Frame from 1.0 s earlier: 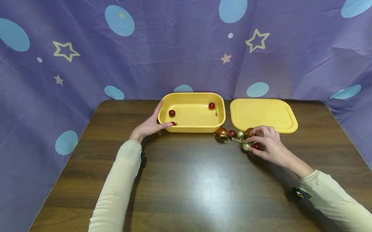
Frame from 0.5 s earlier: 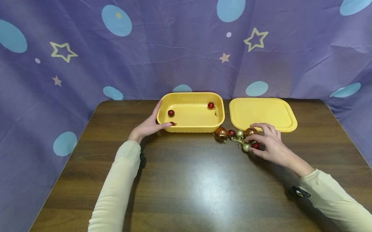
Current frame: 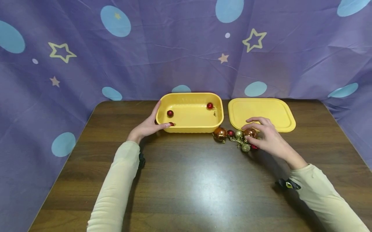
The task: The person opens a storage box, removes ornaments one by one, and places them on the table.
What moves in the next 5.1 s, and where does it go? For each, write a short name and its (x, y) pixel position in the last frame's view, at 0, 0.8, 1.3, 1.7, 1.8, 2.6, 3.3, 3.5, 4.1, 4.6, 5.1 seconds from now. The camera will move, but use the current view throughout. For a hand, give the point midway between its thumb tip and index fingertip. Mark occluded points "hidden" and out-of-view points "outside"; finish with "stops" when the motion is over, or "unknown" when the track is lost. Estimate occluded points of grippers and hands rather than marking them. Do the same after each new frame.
red ball ornament: (171, 124) (171, 124) (171, 124) (171, 124) (171, 124) hidden hidden (167, 122) (168, 116) (182, 114) (200, 116)
right hand: (240, 134) (208, 128) (187, 125) (168, 118) (166, 117) (165, 123) (164, 125) (163, 123) (164, 118) (178, 115) (197, 117)

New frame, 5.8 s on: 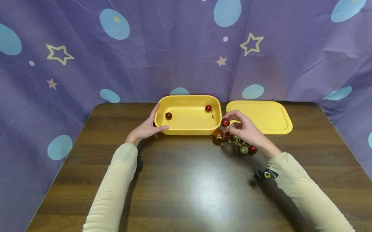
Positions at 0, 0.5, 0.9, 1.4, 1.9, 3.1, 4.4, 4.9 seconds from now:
red ball ornament: (225, 122) (232, 131) (235, 138) (237, 141) (237, 147) stops
right hand: (222, 123) (229, 132) (231, 139) (235, 143) (234, 148) (231, 127) (210, 106) (204, 103)

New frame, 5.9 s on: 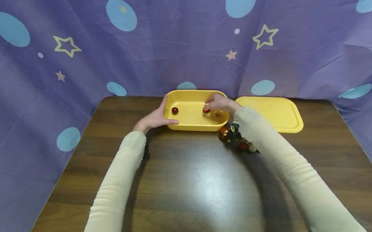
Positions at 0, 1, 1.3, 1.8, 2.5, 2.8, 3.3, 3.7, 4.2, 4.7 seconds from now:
shiny red ball ornament: (206, 110) (203, 114) (208, 115) (219, 117) (231, 122) (234, 126) (232, 133) (235, 133) (238, 137) (236, 144)
right hand: (201, 107) (199, 115) (203, 118) (214, 119) (227, 123) (229, 127) (227, 134) (230, 135) (233, 137) (232, 143)

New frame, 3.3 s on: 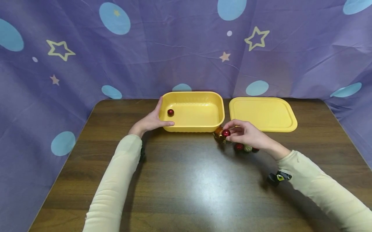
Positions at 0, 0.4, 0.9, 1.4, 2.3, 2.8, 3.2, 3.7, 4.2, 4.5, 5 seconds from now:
shiny red ball ornament: (226, 133) (230, 134) (232, 137) (231, 144) (230, 147) (230, 147) (230, 147) (230, 147) (230, 147) (230, 147) hidden
right hand: (222, 135) (225, 135) (228, 138) (227, 143) (226, 147) (222, 148) (224, 146) (219, 139) (204, 125) (194, 122) (183, 115)

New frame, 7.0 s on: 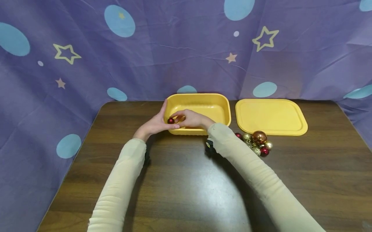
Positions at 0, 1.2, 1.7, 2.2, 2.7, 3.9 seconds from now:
dark red ball ornament: (171, 121) (175, 117) (182, 116) (202, 115) (219, 120) (237, 138)
right hand: (169, 123) (170, 118) (179, 116) (199, 115) (216, 120) (233, 139)

